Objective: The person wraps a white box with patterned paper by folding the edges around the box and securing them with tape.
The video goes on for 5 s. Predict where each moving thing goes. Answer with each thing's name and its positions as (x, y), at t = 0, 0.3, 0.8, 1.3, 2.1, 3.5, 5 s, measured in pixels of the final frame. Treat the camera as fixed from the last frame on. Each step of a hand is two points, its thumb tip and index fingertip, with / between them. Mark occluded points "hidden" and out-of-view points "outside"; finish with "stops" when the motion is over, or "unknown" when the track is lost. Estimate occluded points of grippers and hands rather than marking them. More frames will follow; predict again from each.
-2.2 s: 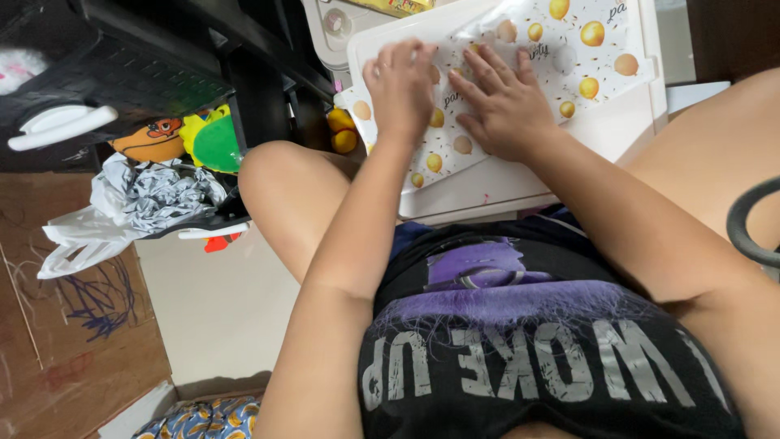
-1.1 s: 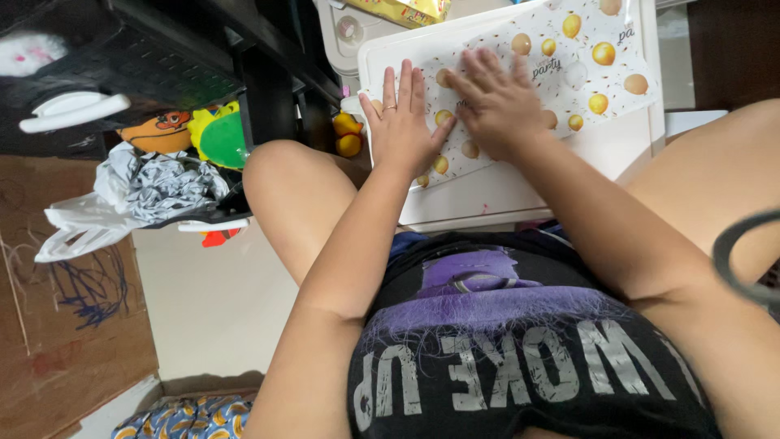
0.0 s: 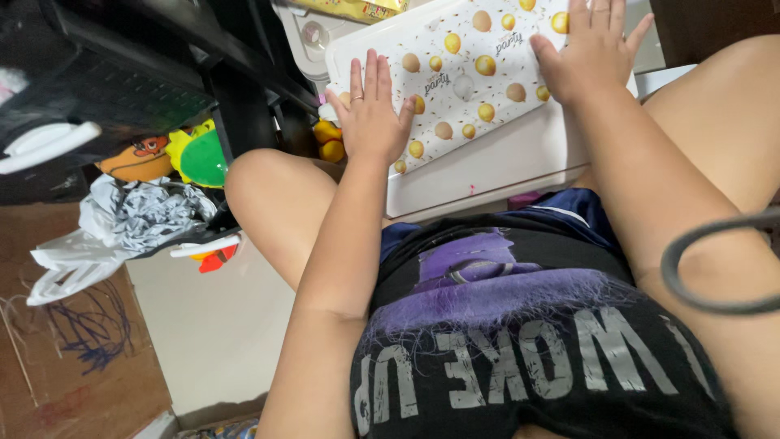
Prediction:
balloon-patterned wrapping paper: (478, 73) (466, 70) (446, 71) (301, 37) (427, 58) (447, 43) (452, 21)
left hand: (413, 101)/(382, 57) (393, 89)/(346, 46) (327, 75)/(310, 59) (285, 73)/(273, 62) (460, 137)/(458, 128) (405, 87)/(394, 85) (430, 90)/(431, 61)
right hand: (530, 47)/outside (540, 69)/(574, 10) (540, 63)/outside (544, 37)/(564, 4) (478, 136)/(482, 127) (507, 59)/(515, 54) (513, 51)/(517, 51)

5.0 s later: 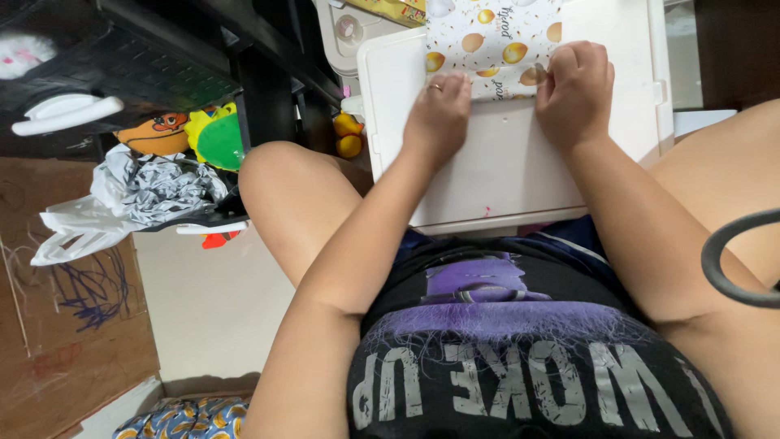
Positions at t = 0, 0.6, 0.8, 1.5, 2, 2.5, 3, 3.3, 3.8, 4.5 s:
balloon-patterned wrapping paper: (494, 39) (494, 43) (489, 43) (491, 56) (492, 64) (491, 59) (490, 52) (490, 50) (455, 51) (449, 62)
left hand: (461, 103)/(466, 75) (521, 159)/(498, 91) (528, 167)/(505, 94) (504, 170)/(491, 104) (463, 163)/(444, 119) (484, 166)/(482, 120) (493, 155)/(488, 104) (495, 152)/(495, 104) (476, 131)/(479, 94) (477, 141)/(481, 86)
right hand: (549, 76)/(553, 76) (552, 75)/(557, 75) (550, 76)/(557, 66) (502, 152)/(514, 103) (501, 152)/(514, 105) (491, 165)/(506, 112) (495, 158)/(512, 105) (498, 155)/(513, 100) (499, 113)/(516, 96) (518, 100)/(541, 74)

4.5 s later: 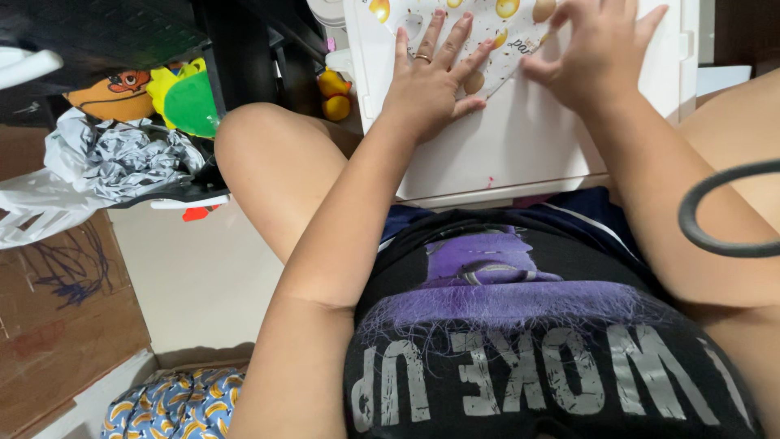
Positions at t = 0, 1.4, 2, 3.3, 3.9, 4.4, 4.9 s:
balloon-patterned wrapping paper: (457, 15) (448, 27) (425, 1) (444, 29) (450, 26) (434, 31) (427, 38)
left hand: (486, 108)/(493, 43) (481, 80)/(491, 41) (470, 73)/(466, 27) (466, 79)/(467, 74) (469, 84)/(471, 78) (466, 82)/(475, 60) (460, 87)/(475, 77)
right hand: (534, 60)/(564, 29) (493, 96)/(509, 98) (475, 116)/(480, 110) (691, 420)/(693, 412) (662, 384)/(675, 389) (521, 90)/(502, 67) (510, 94)/(492, 76)

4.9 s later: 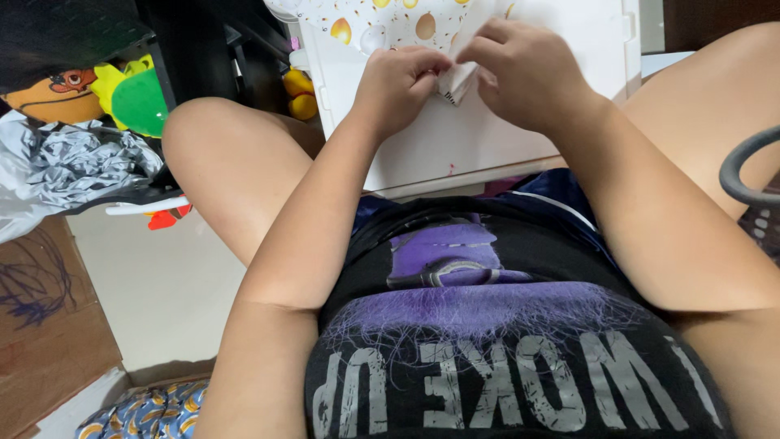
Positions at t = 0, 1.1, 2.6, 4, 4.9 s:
balloon-patterned wrapping paper: (396, 19) (368, 29) (362, 34) (364, 34) (400, 94)
left hand: (433, 71)/(447, 61) (474, 88)/(464, 80) (479, 83)/(472, 68) (460, 109)/(462, 53) (405, 177)/(432, 143)
right hand: (483, 77)/(465, 58) (500, 81)/(511, 73) (497, 72)/(494, 52) (478, 128)/(474, 106) (504, 99)/(495, 72)

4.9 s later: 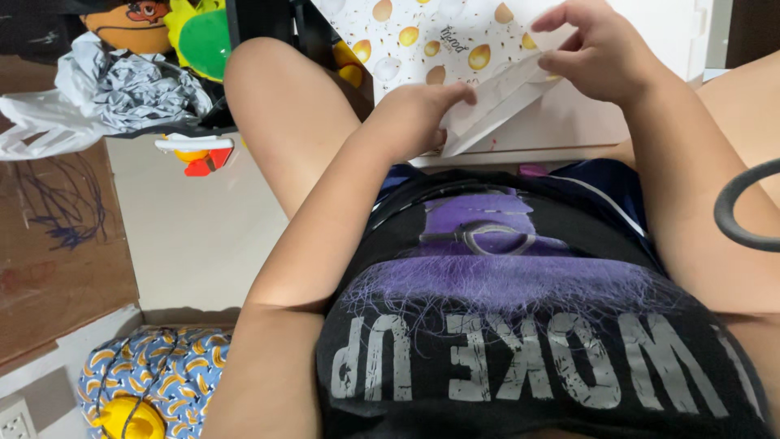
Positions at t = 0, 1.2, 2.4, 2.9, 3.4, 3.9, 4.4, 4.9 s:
balloon-patterned wrapping paper: (439, 49) outside outside outside outside outside stops
left hand: (434, 136)/(466, 102) (437, 21)/outside (432, 28)/outside (432, 8)/outside (436, 11)/outside (447, 8)/outside (441, 4)/(431, 1) (442, 37)/(441, 4)
right hand: (545, 63)/(538, 35) (542, 3)/outside outside outside (545, 5)/outside (472, 19)/(475, 1) (470, 28)/(461, 13) (473, 34)/(463, 11)

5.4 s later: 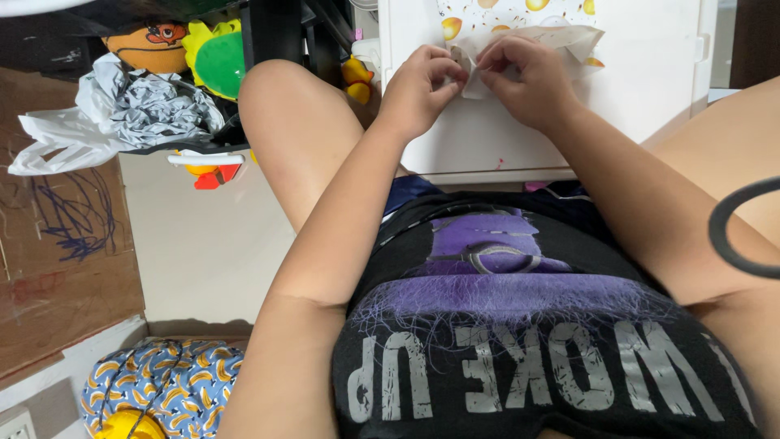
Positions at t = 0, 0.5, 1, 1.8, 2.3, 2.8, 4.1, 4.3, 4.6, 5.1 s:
left hand: (463, 88)/(463, 73) (462, 107)/(454, 73) (470, 74)/(453, 56) (471, 69)/(446, 45) (474, 78)/(431, 27) (473, 85)/(444, 29) (467, 96)/(451, 103) (467, 95)/(444, 85) (457, 74)/(447, 58) (452, 62)/(445, 67)
right hand: (486, 75)/(485, 65) (474, 82)/(485, 68) (469, 80)/(483, 67) (484, 70)/(484, 66) (486, 72)/(482, 69) (488, 73)/(482, 70) (482, 77)/(488, 71) (482, 78)/(488, 73) (478, 81)/(484, 77) (477, 82)/(485, 77)

